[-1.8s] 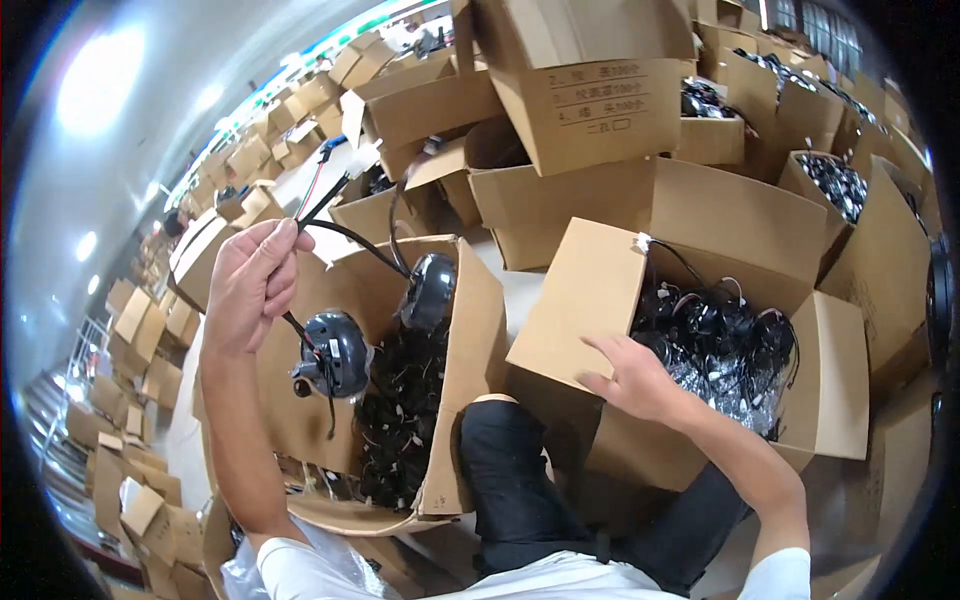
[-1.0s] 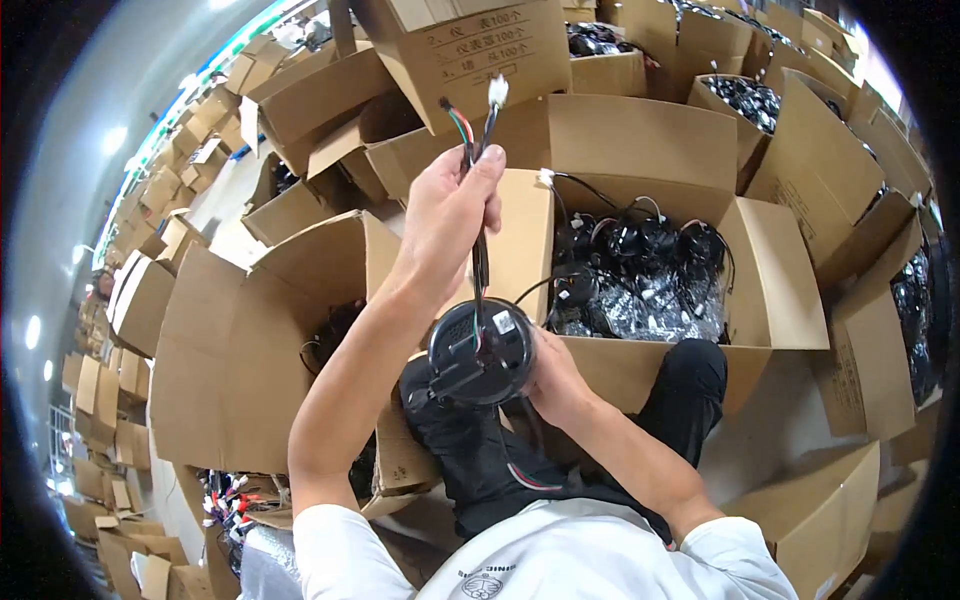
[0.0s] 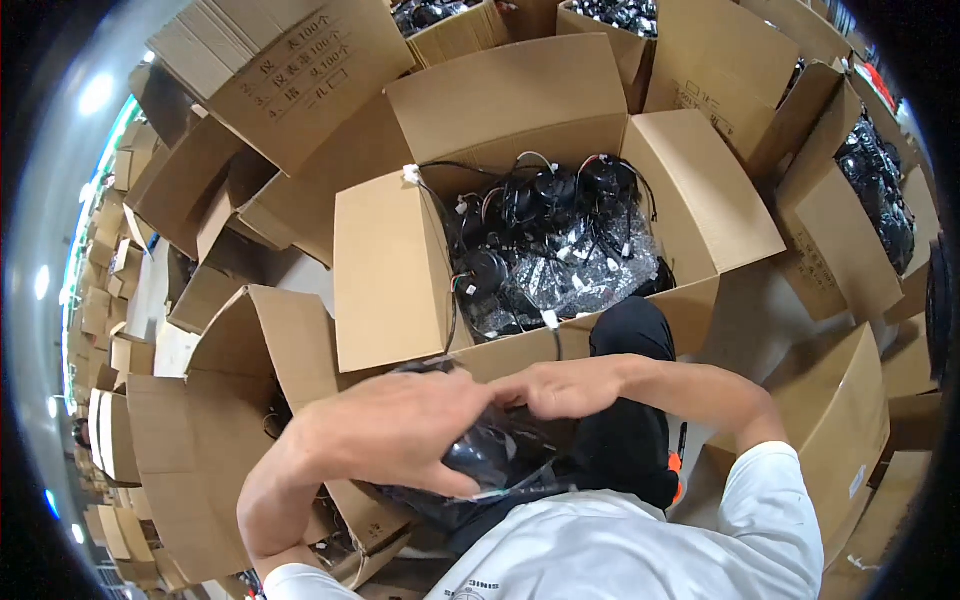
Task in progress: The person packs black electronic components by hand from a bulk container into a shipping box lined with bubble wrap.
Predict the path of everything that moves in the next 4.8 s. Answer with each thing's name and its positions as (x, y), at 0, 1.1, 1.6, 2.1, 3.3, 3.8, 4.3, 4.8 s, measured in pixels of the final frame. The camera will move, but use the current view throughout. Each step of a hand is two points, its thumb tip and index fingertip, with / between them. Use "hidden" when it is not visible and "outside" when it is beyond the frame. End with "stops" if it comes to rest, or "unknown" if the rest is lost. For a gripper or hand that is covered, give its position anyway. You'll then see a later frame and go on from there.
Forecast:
pair of round black gauges with wires: (480, 447) (583, 255) hidden hidden hidden hidden hidden hidden
round black gauge with wires: hidden hidden (378, 501) (253, 442) (607, 205) hidden hidden hidden
left hand: (474, 481)/(490, 401) (346, 508)/(342, 512) (370, 483)/(361, 489) (234, 465)/(229, 418) (240, 434)/(247, 431) (383, 481)/(347, 457) (359, 476)/(354, 466) (214, 477)/(227, 488)
right hand: (514, 418)/(473, 405) (562, 252)/(579, 259) (563, 263)/(574, 253) (299, 434)/(284, 381) (603, 207)/(608, 226) (630, 221)/(640, 221) (614, 266)/(616, 264) (584, 240)/(582, 237)

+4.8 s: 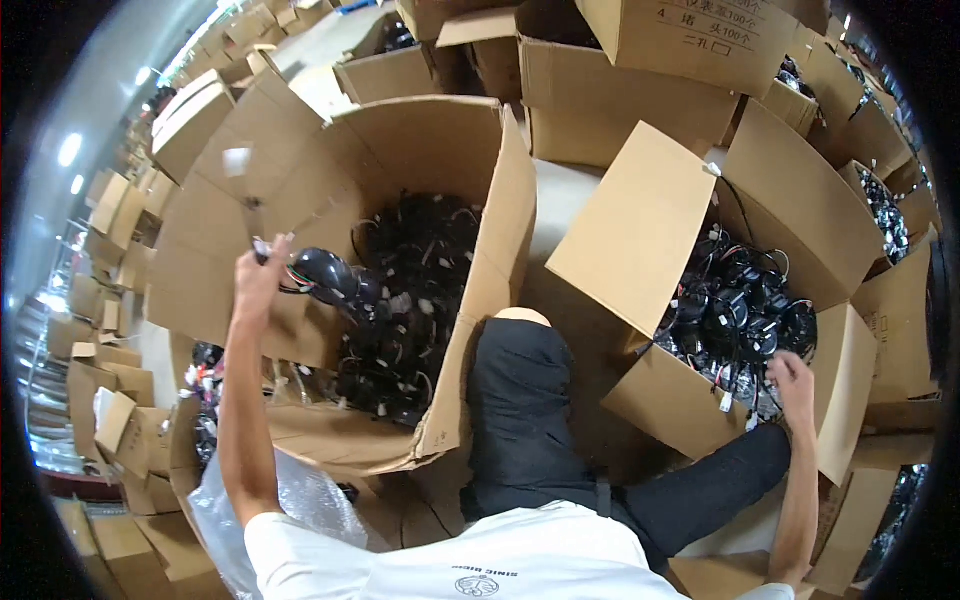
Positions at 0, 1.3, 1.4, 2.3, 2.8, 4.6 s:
round black gauge with wires: (321, 276) (766, 369) (764, 376) (752, 332) (720, 333) hidden
round black gauge with wires: (360, 294) (728, 288) (728, 296) (691, 271) (705, 314) hidden
left hand: (284, 239)/(286, 260) (839, 92)/(833, 120) (839, 118)/(836, 146) (696, 261)/(665, 232) (703, 350)/(702, 288) (481, 184)/(480, 174)
right hand: (778, 362)/(774, 356) (795, 400)/(752, 292) (789, 410)/(753, 306) (788, 359)/(748, 338) (683, 383)/(666, 369) (799, 388)/(794, 390)

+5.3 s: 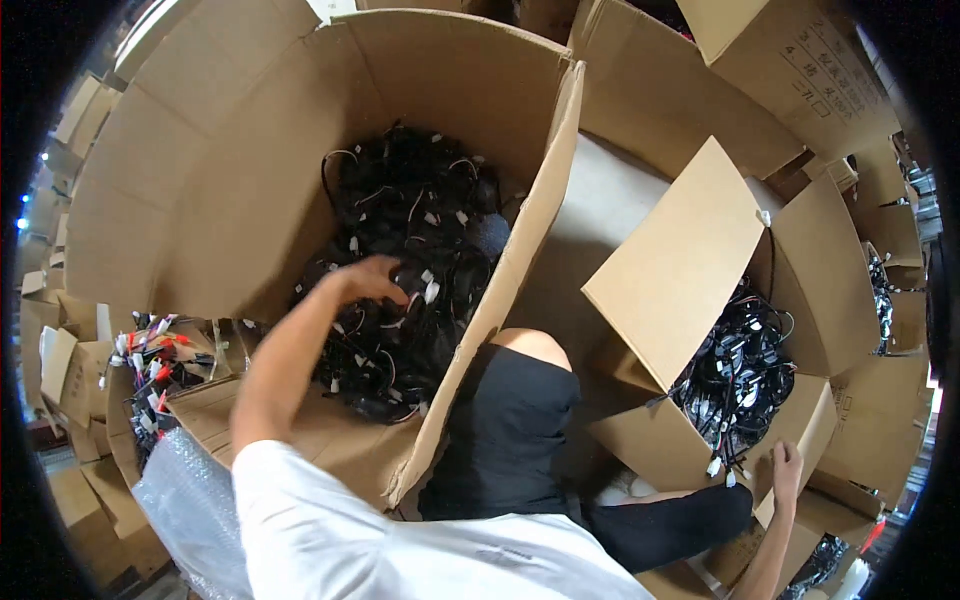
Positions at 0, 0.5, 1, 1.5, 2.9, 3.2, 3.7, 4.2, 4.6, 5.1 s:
round black gauge with wires: (402, 280) (569, 218) (820, 357) (785, 395) (845, 416) (839, 405) (695, 398) (666, 380) hidden hidden
round black gauge with wires: hidden hidden (367, 353) (791, 340) (843, 427) (843, 425) hidden hidden hidden hidden
left hand: (403, 296)/(397, 272) (493, 264)/(507, 194) (376, 352)/(380, 331) (771, 317)/(763, 284) (822, 427)/(805, 397) (864, 414)/(854, 374) (769, 347)/(749, 282) (749, 333)/(743, 278) (767, 380)/(765, 347) (403, 309)/(387, 308)
right hand: (781, 443)/(780, 441) (602, 295)/(636, 196) (841, 403)/(831, 366) (831, 424)/(835, 363) (862, 444)/(848, 387) (873, 427)/(846, 360) (714, 385)/(699, 383) (680, 387)/(681, 374) (703, 461)/(707, 453) (722, 454)/(717, 451)

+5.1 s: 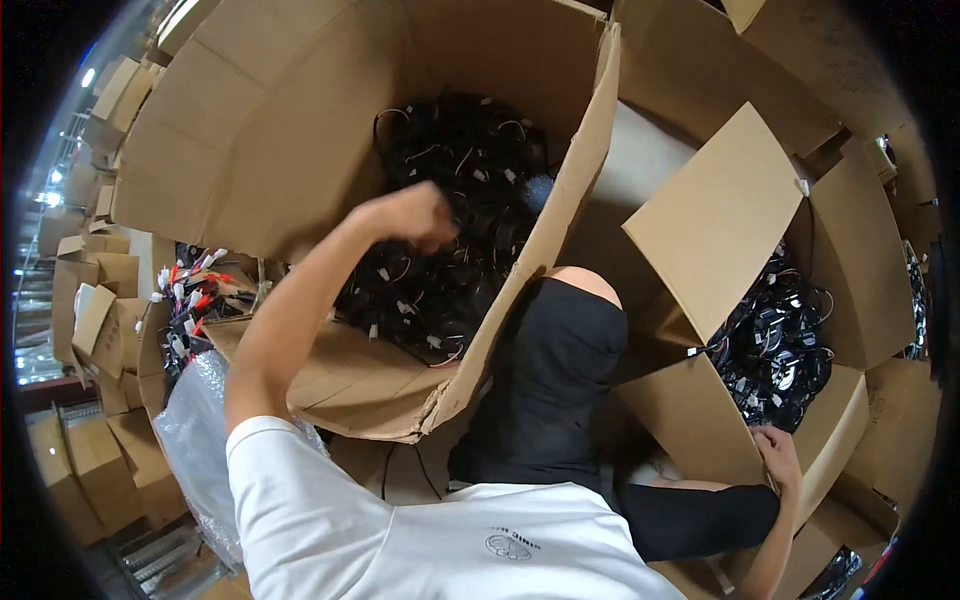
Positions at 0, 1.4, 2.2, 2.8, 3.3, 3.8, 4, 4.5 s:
round black gauge with wires: hidden (331, 283) (770, 420) (795, 459) (755, 431) (716, 527) (768, 486) (885, 370)
round black gauge with wires: hidden (302, 307) (715, 392) (749, 380) (745, 407) (700, 536) (767, 474) hidden
left hand: (450, 246)/(434, 247) (281, 185)/(268, 213) unknown
right hand: (754, 435)/(749, 432) (754, 422)/(752, 416) (833, 308)/(773, 326) (883, 419)/(838, 381) (832, 405)/(798, 371) (786, 458)/(715, 436) (751, 517)/(775, 432) (887, 401)/(869, 374)

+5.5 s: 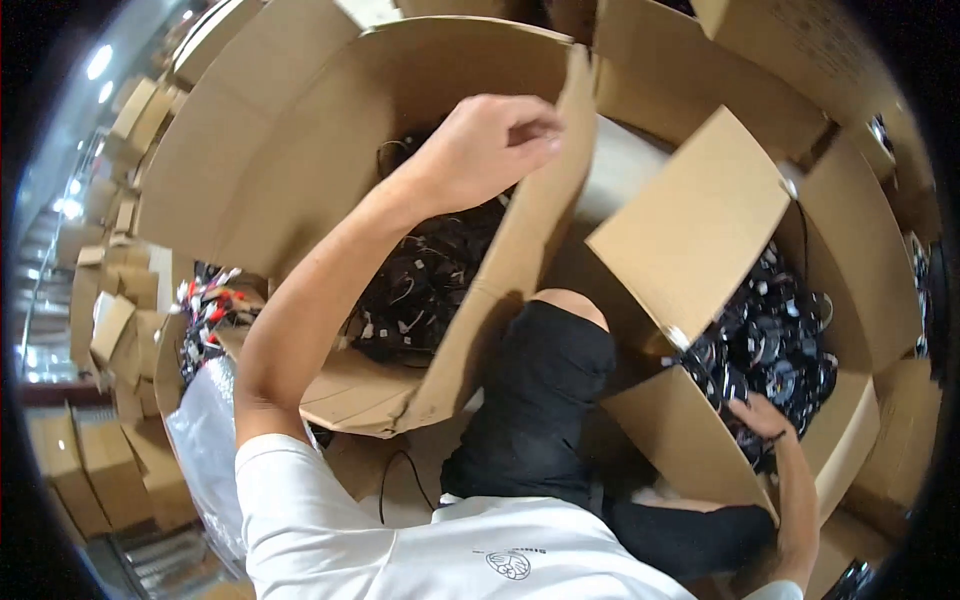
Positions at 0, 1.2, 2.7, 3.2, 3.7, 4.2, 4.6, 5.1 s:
round black gauge with wires: hidden (629, 318) (748, 454) (823, 343) (828, 444) (856, 428) (833, 402) (738, 418)
round black gauge with wires: hidden hidden hidden (541, 252) (818, 436) (860, 411) (825, 396) hidden
left hand: (556, 156)/(557, 139) (549, 182)/(539, 230) (444, 275)/(444, 265) (533, 251)/(541, 179) (840, 471)/(859, 323) (897, 391)/(882, 348) (797, 453)/(793, 438) (675, 271)/(681, 243)
right hand: (734, 404)/(733, 410) (655, 323)/(666, 266) (764, 456)/(768, 430) (851, 361)/(865, 311) (858, 441)/(858, 382) (890, 455)/(855, 395) (841, 406)/(821, 404) (742, 431)/(740, 433)

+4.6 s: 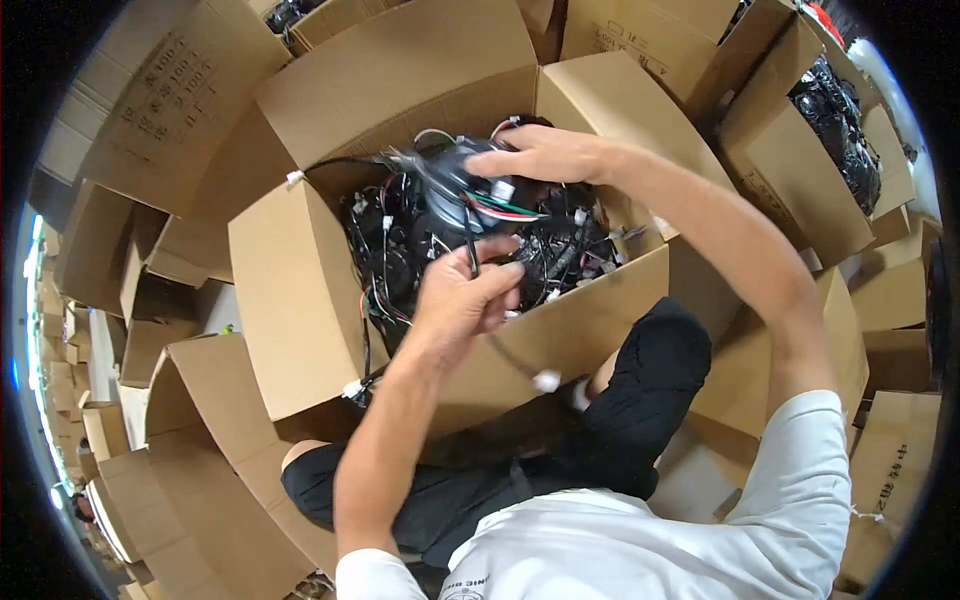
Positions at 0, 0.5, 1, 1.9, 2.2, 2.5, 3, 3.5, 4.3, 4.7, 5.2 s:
round black gauge with wires: (477, 183) (532, 267) hidden hidden hidden hidden hidden hidden hidden hidden hidden
round black gauge with wires: hidden hidden hidden (181, 496) (230, 412) (431, 190) (310, 357) (216, 409) (375, 341) (496, 124) (492, 143)
round black gauge with wires: hidden hidden hidden hidden hidden (330, 499) (254, 508) (196, 435) (358, 405) (451, 241) (523, 133)
left hand: (512, 263)/(512, 249) (259, 410)/(254, 386) (339, 524)/(333, 518) (192, 524)/(203, 518) (209, 476)/(238, 473) (330, 486)/(319, 483) (253, 518)/(249, 502) (168, 466)/(182, 409) (391, 429)/(380, 269) (429, 210)/(434, 217) (454, 120)/(472, 129)
right hand: (475, 176)/(501, 184) (539, 272)/(559, 261) (559, 249)/(566, 242) (312, 404)/(298, 365) (216, 423)/(221, 385) (455, 194)/(429, 191) (318, 372)/(312, 329) (239, 432)/(214, 390) (403, 468)/(358, 296) (567, 131)/(512, 122) (559, 190)/(559, 191)

